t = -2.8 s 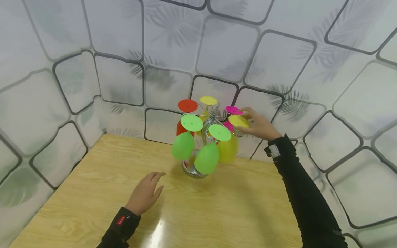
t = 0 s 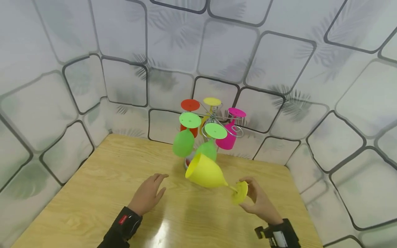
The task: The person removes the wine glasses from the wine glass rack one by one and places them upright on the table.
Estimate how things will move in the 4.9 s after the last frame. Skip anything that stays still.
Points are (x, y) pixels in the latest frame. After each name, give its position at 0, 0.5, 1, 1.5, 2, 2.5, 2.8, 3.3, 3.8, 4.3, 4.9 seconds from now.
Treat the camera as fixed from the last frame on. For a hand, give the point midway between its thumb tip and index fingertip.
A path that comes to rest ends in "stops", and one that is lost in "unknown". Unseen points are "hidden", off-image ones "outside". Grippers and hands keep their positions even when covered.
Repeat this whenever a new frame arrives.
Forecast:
yellow plastic wine glass: (212, 176) (186, 171) (163, 165) (145, 157) stops
pink plastic wine glass: (229, 134) (229, 134) (229, 134) (229, 134) (229, 134) (229, 134) (229, 134) (229, 133) (232, 134) (224, 125) (237, 129)
left hand: (168, 181) (178, 164) (162, 161) (145, 153) (150, 150) (200, 183) (206, 193) (201, 193) stops
right hand: (238, 190) (201, 192) (196, 194) (207, 199) (213, 199) (239, 155) (239, 108) (232, 111) (235, 112) (226, 105) (242, 108)

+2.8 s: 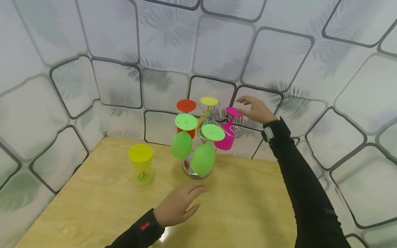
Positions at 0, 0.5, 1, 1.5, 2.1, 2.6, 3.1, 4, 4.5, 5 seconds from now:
pink plastic wine glass: (227, 133) (226, 133) (230, 134) (221, 126) (235, 129) (256, 149) (248, 187) (196, 181) (202, 189) (242, 175)
left hand: (204, 197) (200, 197) (200, 197) (198, 197) (198, 198) (205, 203) (193, 200) (195, 173) (205, 184) (189, 181)
right hand: (236, 108) (230, 110) (233, 111) (223, 104) (239, 107) (259, 127) (261, 163) (212, 196) (204, 186) (245, 170)

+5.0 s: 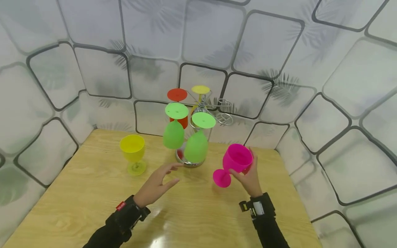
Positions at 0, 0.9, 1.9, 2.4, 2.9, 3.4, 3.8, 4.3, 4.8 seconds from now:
pink plastic wine glass: (234, 163) (243, 155) stops
green plastic wine glass: (174, 129) (174, 129) (175, 130) (179, 124) (170, 121) (177, 119) (182, 127) (161, 153) (171, 179)
left hand: (182, 171) (178, 171) (181, 108) (181, 97) (173, 95) (182, 94) (188, 102) (174, 134) (168, 156)
right hand: (237, 158) (249, 151) (228, 175) (230, 175) (229, 175) (228, 175) (227, 176) (223, 176) (228, 177)

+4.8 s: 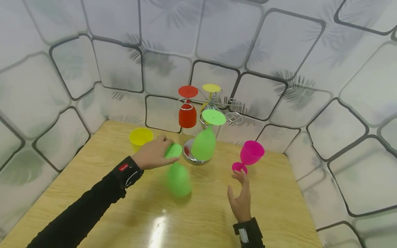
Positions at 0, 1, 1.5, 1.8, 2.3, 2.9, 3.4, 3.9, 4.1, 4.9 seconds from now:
green plastic wine glass: (178, 175) (219, 172) (236, 177) (274, 166) (272, 160) stops
red plastic wine glass: (187, 111) (187, 111) (187, 111) (187, 111) (187, 111) (187, 111) (187, 111) (196, 111) (198, 110) (203, 105)
left hand: (176, 152) (190, 186) (193, 183) (192, 184) (189, 185) (176, 151) (184, 89) (190, 96) (190, 93) (193, 89)

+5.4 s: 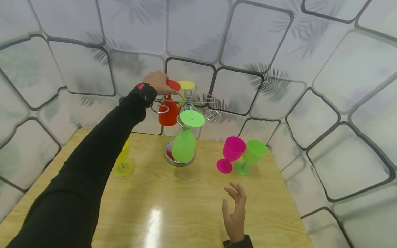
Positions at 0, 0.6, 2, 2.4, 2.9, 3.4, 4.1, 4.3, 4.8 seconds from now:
red plastic wine glass: (169, 108) (158, 112) (195, 190) (209, 176) (201, 182) (169, 180) (134, 148) (127, 148) (125, 150)
left hand: (172, 89) (163, 90) (168, 187) (180, 200) (187, 191) (173, 171) (135, 142) (129, 143) (130, 165)
right hand: (231, 191) (225, 191) (244, 185) (239, 179) (205, 181) (188, 184) (195, 185) (195, 185) (202, 174)

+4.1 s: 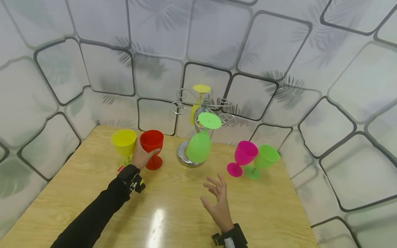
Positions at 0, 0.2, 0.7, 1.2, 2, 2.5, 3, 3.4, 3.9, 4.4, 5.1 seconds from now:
green plastic wine glass: (201, 141) (201, 141) (201, 141) (201, 141) (201, 142) (193, 137) (201, 132) (215, 130) (227, 160) (209, 155) (187, 163)
left hand: (152, 140) (146, 141) (147, 162) (191, 174) (192, 185) (190, 185) (191, 186) (191, 187) (189, 189) (174, 169) (186, 157)
right hand: (209, 184) (209, 184) (218, 174) (211, 121) (209, 118) (201, 111) (214, 111) (224, 109) (235, 136) (235, 165) (198, 179)

